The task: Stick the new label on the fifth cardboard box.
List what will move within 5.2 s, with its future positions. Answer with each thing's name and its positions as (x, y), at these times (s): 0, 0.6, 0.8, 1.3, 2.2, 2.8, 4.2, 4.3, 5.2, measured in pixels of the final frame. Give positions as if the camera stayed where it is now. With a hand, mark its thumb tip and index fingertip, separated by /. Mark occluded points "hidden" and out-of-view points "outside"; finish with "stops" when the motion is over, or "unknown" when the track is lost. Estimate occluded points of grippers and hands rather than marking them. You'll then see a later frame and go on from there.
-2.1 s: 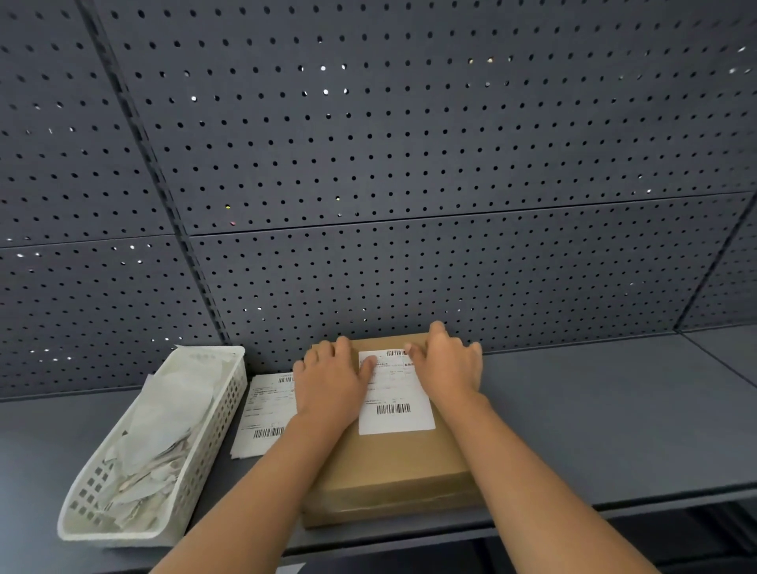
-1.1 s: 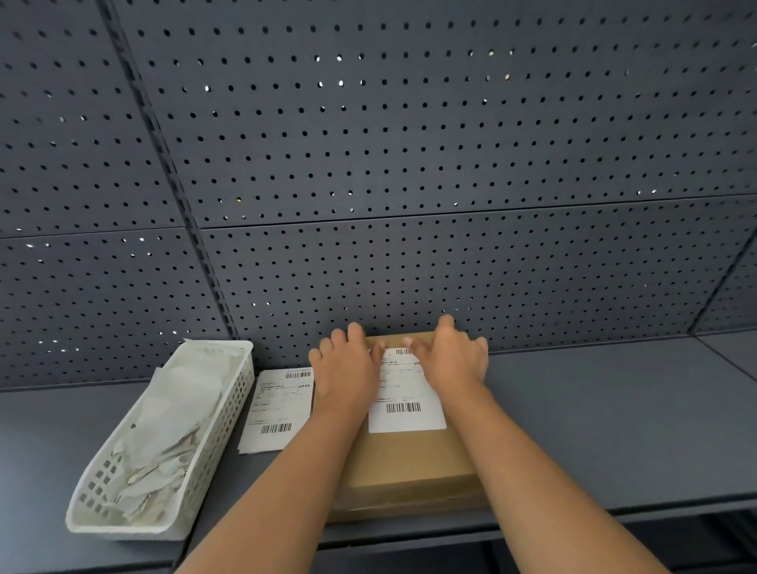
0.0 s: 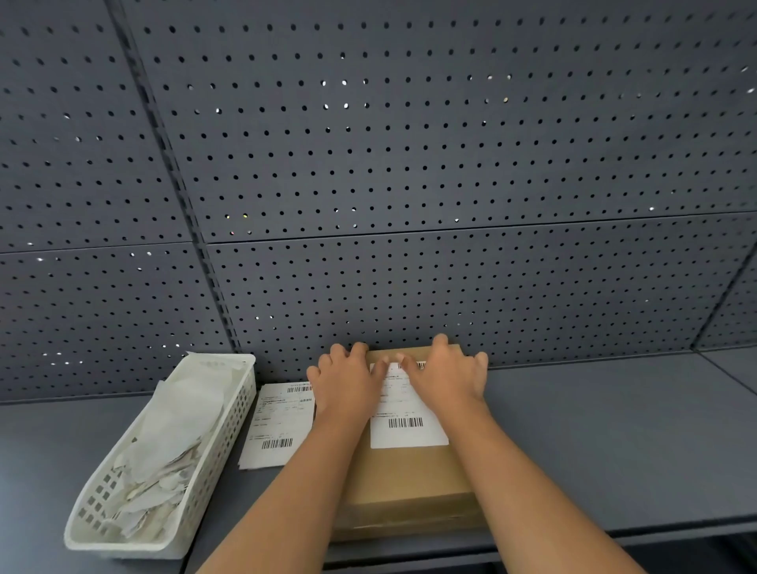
left hand: (383, 354)/(362, 347) (363, 354)/(363, 347) (391, 369)/(365, 351) (375, 358)/(367, 350) (390, 386)/(368, 355) (403, 410)/(377, 370) (377, 424)/(381, 382) (381, 417)/(383, 381) (391, 397)/(393, 397)
right hand: (404, 350)/(437, 352) (411, 351)/(439, 355) (389, 371)/(436, 359) (431, 368)/(436, 370) (432, 361)/(439, 360) (405, 399)/(435, 380) (445, 414)/(425, 391) (449, 412)/(427, 397) (419, 398)/(411, 408)

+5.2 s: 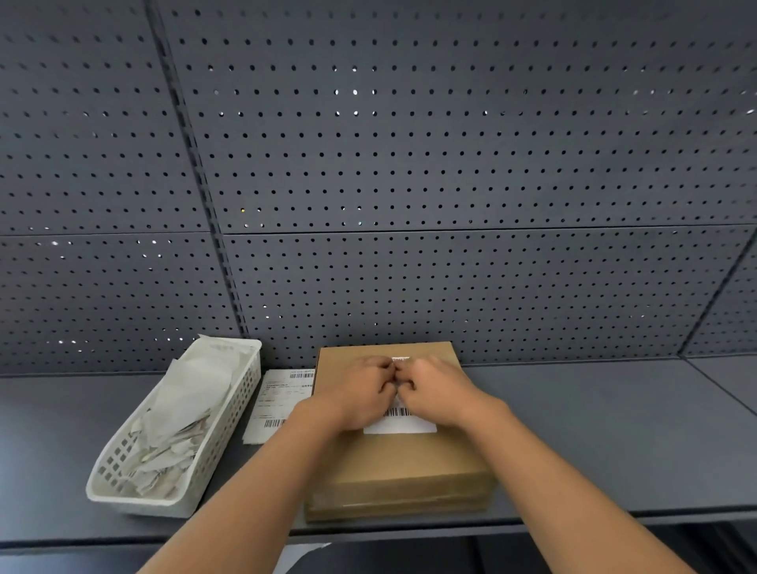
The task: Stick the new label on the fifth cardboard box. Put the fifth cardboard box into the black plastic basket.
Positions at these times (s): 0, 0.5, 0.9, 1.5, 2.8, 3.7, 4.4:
flat brown cardboard box with white label: (397, 431) (397, 431) (397, 431) (397, 431) (397, 431) (410, 432) (469, 429)
left hand: (387, 383)/(389, 385) (383, 406)/(400, 382) (381, 411)/(402, 389) (375, 434)/(406, 409) (338, 424)/(309, 387) (343, 435)/(351, 419) (396, 412)/(401, 390)
right hand: (412, 385)/(405, 395) (423, 408)/(395, 403) (421, 412)/(392, 399) (427, 426)/(399, 418) (455, 406)/(451, 369) (479, 425)/(464, 417) (553, 450)/(536, 432)

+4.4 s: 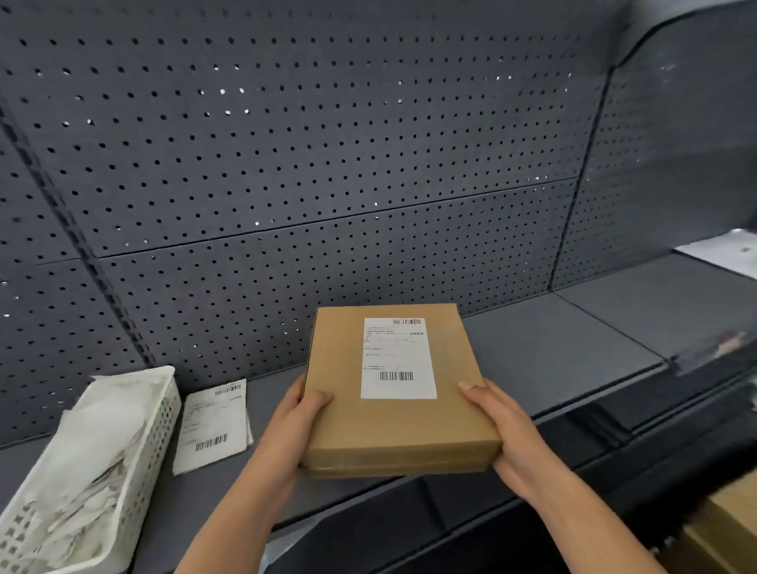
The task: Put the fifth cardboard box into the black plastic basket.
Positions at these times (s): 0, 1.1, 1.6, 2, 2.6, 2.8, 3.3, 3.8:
flat brown cardboard box with white label: (397, 391) (681, 486) outside outside outside outside outside outside
left hand: (328, 392)/(330, 372) (585, 430)/(588, 413) outside outside outside outside outside outside
right hand: (462, 384)/(449, 375) outside outside outside outside outside outside outside

